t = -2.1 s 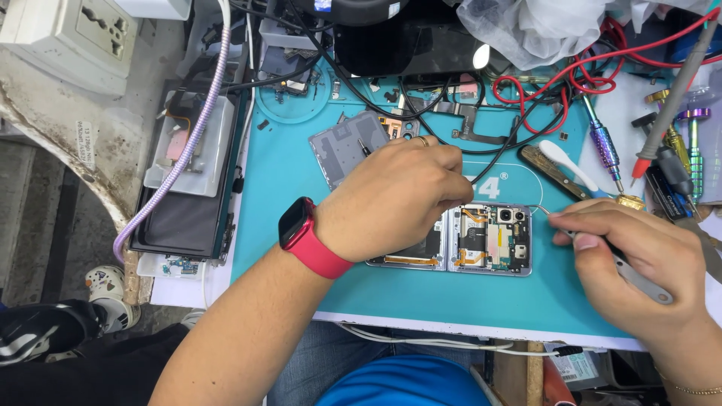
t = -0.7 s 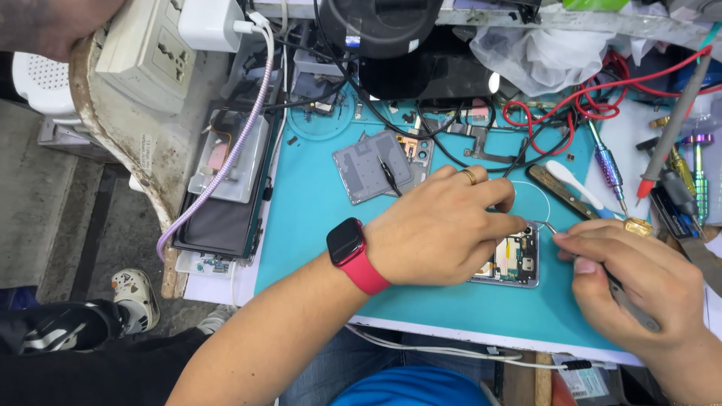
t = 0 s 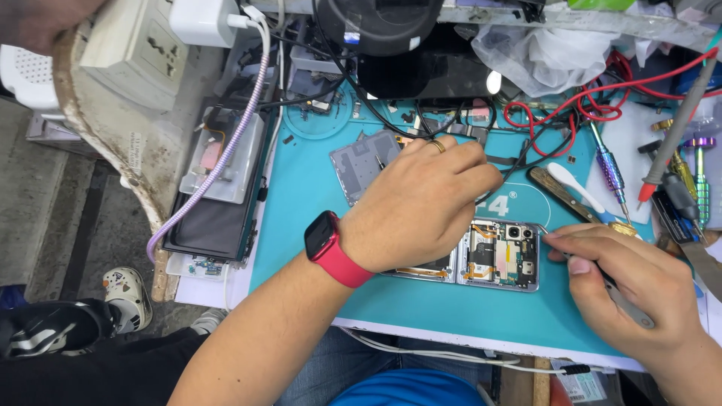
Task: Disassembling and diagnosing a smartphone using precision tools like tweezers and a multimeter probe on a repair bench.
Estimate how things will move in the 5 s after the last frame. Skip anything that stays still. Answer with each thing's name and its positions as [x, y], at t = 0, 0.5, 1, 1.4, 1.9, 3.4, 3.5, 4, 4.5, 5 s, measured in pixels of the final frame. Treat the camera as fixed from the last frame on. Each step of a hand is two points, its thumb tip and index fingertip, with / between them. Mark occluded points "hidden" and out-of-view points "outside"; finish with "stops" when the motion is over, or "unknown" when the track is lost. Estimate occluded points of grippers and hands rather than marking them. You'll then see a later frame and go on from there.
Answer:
curved metal tweezers: [606, 283] [610, 284] [604, 285] [602, 283] [603, 284] [607, 290] [611, 294] [615, 292] [629, 277] [634, 316]
left hand: [459, 196]/[480, 192] [457, 197]/[479, 194] [456, 192]/[478, 190] [457, 192]/[476, 191] [454, 191]/[472, 191] [459, 201]/[456, 208] [457, 204]/[456, 209] [435, 155]/[457, 159] [439, 172]/[466, 170] [463, 202]/[479, 184]
right hand: [576, 258]/[555, 249] [582, 256]/[561, 252] [578, 259]/[558, 252] [573, 259]/[553, 251] [579, 258]/[559, 252] [587, 258]/[568, 253] [588, 260]/[567, 256] [595, 263]/[571, 266] [611, 262]/[591, 244] [575, 288]/[566, 293]

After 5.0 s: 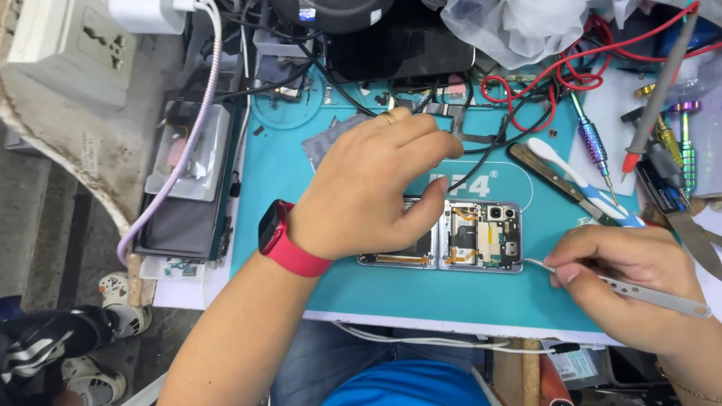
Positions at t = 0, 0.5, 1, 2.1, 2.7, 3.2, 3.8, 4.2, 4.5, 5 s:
curved metal tweezers: [618, 286] [620, 288] [608, 292] [608, 252] [608, 258] [597, 272] [588, 269] stops
left hand: [436, 181]/[451, 161] [421, 219]/[442, 191] [423, 220]/[446, 186] [419, 212]/[437, 184] [416, 194]/[434, 170] [419, 191]/[432, 171] [426, 188]/[434, 168] [448, 184]/[433, 162] [432, 156]/[423, 167] [433, 257]/[429, 257]
right hand: [558, 263]/[550, 268] [556, 270]/[545, 273] [547, 274]/[535, 274] [584, 261]/[564, 243] [548, 274]/[542, 266] [543, 276]/[535, 273] [533, 271]/[528, 276] [543, 265]/[537, 270] [543, 267]/[538, 267] [525, 272]/[524, 277]

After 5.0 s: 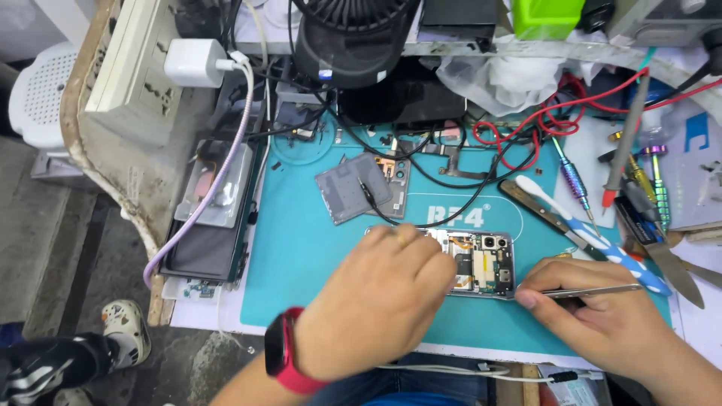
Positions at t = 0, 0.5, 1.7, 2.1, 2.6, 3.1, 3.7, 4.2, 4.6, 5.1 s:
curved metal tweezers: [575, 292] [575, 283] [582, 292] [579, 295] [579, 291] [577, 293] [577, 291] [573, 385] [532, 349] [528, 297]
left hand: [435, 278]/[432, 279] [379, 292]/[377, 267] [435, 298]/[455, 279] [434, 302]/[454, 277] [430, 299]/[451, 277] [432, 298]/[451, 277] [432, 299]/[453, 276] [489, 363]/[486, 334] [482, 343]/[487, 335] [433, 288]/[420, 238]
right hand: [522, 296]/[521, 301] [527, 294]/[523, 297] [536, 300]/[532, 295] [530, 303]/[524, 303] [532, 303]/[526, 296] [529, 300]/[524, 297] [531, 299]/[526, 299] [538, 398]/[517, 361] [533, 350]/[504, 329] [558, 303]/[543, 294]

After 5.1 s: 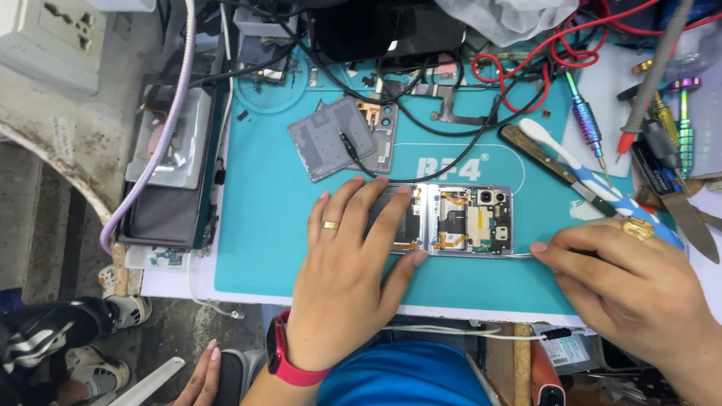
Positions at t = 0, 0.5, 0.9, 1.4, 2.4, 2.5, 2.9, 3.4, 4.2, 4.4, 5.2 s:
curved metal tweezers: [526, 256] [520, 255] stops
right hand: [558, 263]/[543, 253] [552, 265]/[532, 251] [546, 267]/[528, 252] [542, 267]/[529, 255] [547, 268]/[528, 255] [539, 272]/[524, 255] [548, 268]/[531, 256] stops

